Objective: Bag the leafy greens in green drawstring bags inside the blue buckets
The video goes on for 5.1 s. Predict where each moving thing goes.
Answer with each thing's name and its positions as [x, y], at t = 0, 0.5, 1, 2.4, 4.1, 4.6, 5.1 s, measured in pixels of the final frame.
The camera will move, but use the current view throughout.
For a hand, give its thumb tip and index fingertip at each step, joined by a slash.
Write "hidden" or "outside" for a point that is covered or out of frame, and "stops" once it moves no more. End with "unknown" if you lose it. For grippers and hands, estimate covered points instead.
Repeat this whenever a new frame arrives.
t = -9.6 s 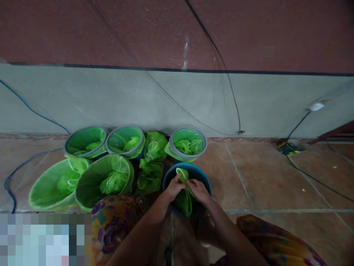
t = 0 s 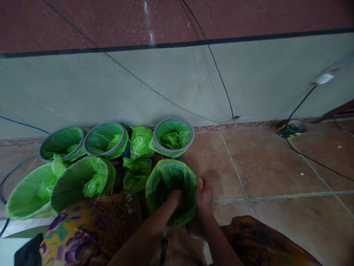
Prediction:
green drawstring bag: [171, 192] [174, 193] [175, 195] [172, 197] [173, 199] stops
grey bucket rim ring: [173, 135] [173, 135] [173, 135] [173, 135] [173, 135] [173, 136] [175, 190]
right hand: [201, 180]/[202, 178] [187, 170]/[186, 170] [186, 171]/[188, 165] [176, 164]/[174, 162] [189, 151]/[187, 155] [188, 145]/[190, 149] [201, 188]/[201, 186]

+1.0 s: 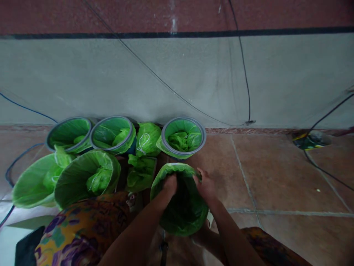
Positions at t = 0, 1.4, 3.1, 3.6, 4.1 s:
grey bucket rim ring: [184, 136] [184, 136] [184, 136] [184, 136] [182, 195]
left hand: [177, 179]/[177, 178] [159, 162]/[161, 166] [156, 176]/[151, 169] [142, 171]/[141, 166] [153, 188]/[157, 188]
right hand: [195, 176]/[197, 169] [185, 167]/[183, 165] [200, 154]/[196, 158] [200, 148]/[201, 152] [211, 196]/[210, 194]

